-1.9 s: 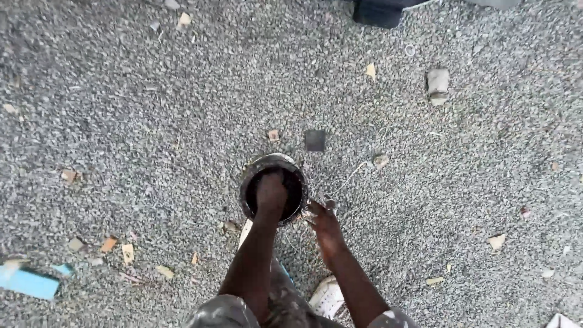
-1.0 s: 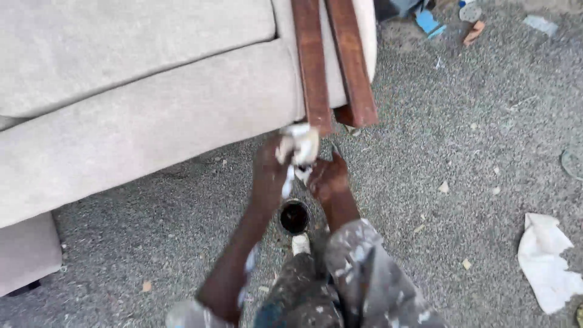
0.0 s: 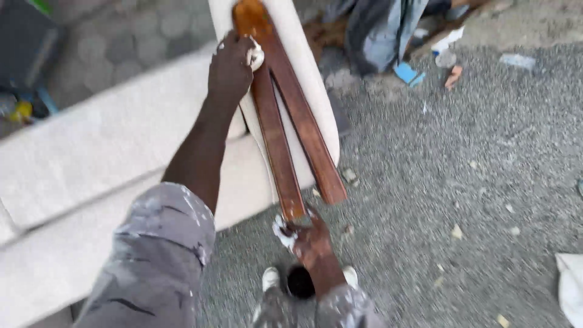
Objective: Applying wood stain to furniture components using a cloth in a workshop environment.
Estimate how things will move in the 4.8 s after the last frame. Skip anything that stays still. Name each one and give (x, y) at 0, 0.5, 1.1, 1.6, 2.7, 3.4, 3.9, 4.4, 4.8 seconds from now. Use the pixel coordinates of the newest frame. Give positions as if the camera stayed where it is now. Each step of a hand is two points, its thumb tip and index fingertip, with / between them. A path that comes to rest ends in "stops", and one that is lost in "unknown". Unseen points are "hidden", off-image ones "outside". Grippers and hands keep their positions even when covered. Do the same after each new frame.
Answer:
white wadded staining cloth: (255, 56) (253, 8) (264, 118) (291, 209) (241, 16) (276, 209) (289, 193) (297, 205) (308, 180)
left hand: (238, 63)/(249, 52) (240, 20)/outside (253, 121)/(260, 102) (281, 211)/(289, 192) (227, 18)/(241, 8) (257, 200)/(274, 191) (275, 197)/(284, 181) (302, 218)/(297, 211) (314, 191)/(303, 182)
right hand: (310, 205)/(297, 205) (309, 210)/(298, 206) (301, 200)/(289, 194) (334, 226)/(312, 219) (311, 213)/(309, 225) (325, 217)/(303, 215) (348, 215)/(319, 213) (367, 192)/(349, 202) (362, 155)/(350, 167)

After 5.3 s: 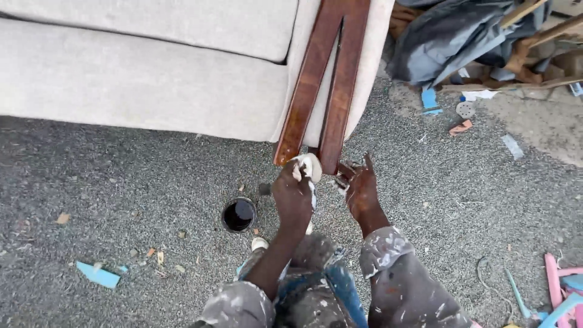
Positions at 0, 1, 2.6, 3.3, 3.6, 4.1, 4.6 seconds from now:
white wadded staining cloth: (309, 168) (336, 51) hidden (388, 1) (351, 112) (343, 137) (335, 158)
left hand: (307, 178)/(299, 163) (328, 53)/(318, 37) unknown
right hand: (373, 151)/(350, 156) outside (400, 134)/(391, 131) (406, 50)/(393, 34) (431, 42)/(420, 22) (412, 43)/(402, 22) (402, 51)/(408, 27)

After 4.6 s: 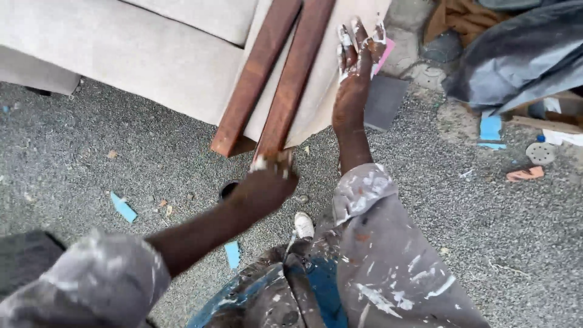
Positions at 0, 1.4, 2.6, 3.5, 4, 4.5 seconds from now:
white wadded staining cloth: (271, 164) hidden (193, 124) outside outside (264, 73)
left hand: (271, 191)/(289, 168) (243, 199)/(243, 196) (168, 114)/(189, 125) outside outside (255, 63)/(262, 75)
right hand: (357, 57)/(365, 29) (233, 190)/(245, 192) (292, 207)/(279, 191) (291, 185)/(274, 191) (293, 189)/(284, 178) (251, 188)/(239, 174)

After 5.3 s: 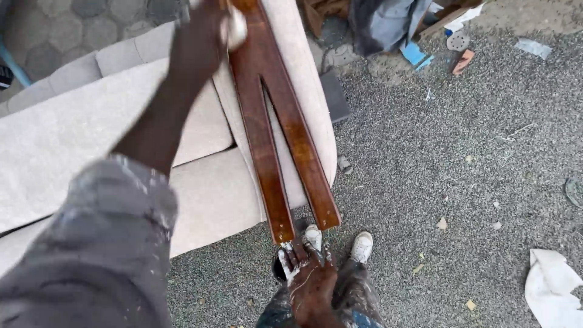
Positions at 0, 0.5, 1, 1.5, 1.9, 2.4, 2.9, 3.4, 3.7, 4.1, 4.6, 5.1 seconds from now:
white wadded staining cloth: (234, 27) (247, 63) (333, 237) (324, 221) (307, 174) (249, 213) (274, 210) (231, 322) outside (284, 285) (285, 277) (286, 265)
left hand: (219, 62)/(228, 34) (243, 80)/(238, 59) (307, 243)/(332, 228) (313, 241)/(324, 215) (302, 204)/(297, 196) (251, 214)/(245, 202) (269, 232)/(273, 214) outside/(226, 319) outside (288, 291)/(285, 288) (291, 258)/(294, 259) (277, 277)/(280, 264)
right hand: (329, 252)/(304, 239) (359, 261)/(336, 247) (375, 241)/(348, 237) (394, 233)/(358, 227) (382, 226)/(354, 225) (362, 236)/(340, 237) (344, 255)/(308, 251) (321, 245)/(314, 240) (289, 273)/(287, 265) (294, 264)/(298, 266) (281, 260)/(281, 254) (299, 248)/(296, 241)

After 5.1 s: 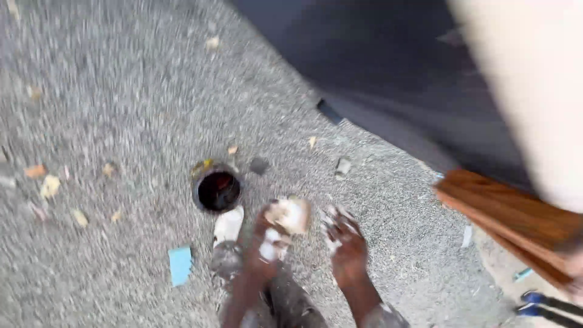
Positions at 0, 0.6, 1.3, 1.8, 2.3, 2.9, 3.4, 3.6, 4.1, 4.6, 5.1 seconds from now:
white wadded staining cloth: (290, 216) (475, 184) (458, 188) (503, 242) (457, 246) (457, 242) (505, 253) (523, 286) outside outside (553, 274)
left hand: (266, 215)/(276, 203) (455, 196)/(475, 172) (446, 190)/(457, 184) (487, 259)/(483, 221) (466, 241)/(461, 232) (460, 235)/(458, 235) (490, 250)/(488, 247) (441, 235)/(444, 225) outside outside (550, 276)/(555, 278)
right hand: (344, 223)/(341, 210) (503, 281)/(486, 239) (510, 272)/(487, 248) (509, 276)/(483, 248) (516, 302)/(507, 287) (538, 301)/(510, 282) (531, 308)/(503, 286) (531, 316)/(510, 295) (565, 315)/(540, 289) outside/(549, 257) (491, 197)/(477, 192)

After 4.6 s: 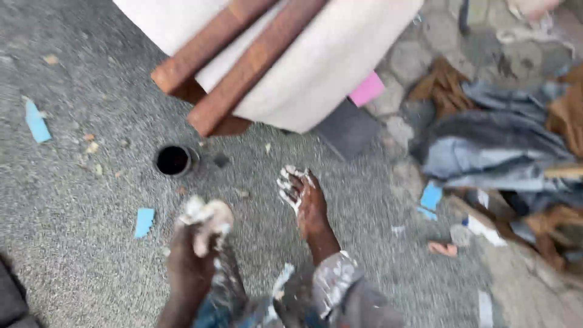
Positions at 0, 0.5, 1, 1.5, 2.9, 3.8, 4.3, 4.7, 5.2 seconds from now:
white wadded staining cloth: (212, 221) (231, 139) (255, 148) (245, 141) (205, 160) outside outside outside outside
left hand: (211, 236)/(195, 213) (238, 147)/(235, 145) (257, 155)/(256, 154) (250, 149)/(246, 142) (209, 162)/(211, 163) (315, 7)/outside outside outside outside
right hand: (305, 168)/(291, 164) (277, 127)/(267, 123) (299, 141)/(292, 139) (291, 151)/(285, 149) (320, 138)/(306, 142) (381, 25)/(406, 31) outside outside (371, 63)/(404, 103)

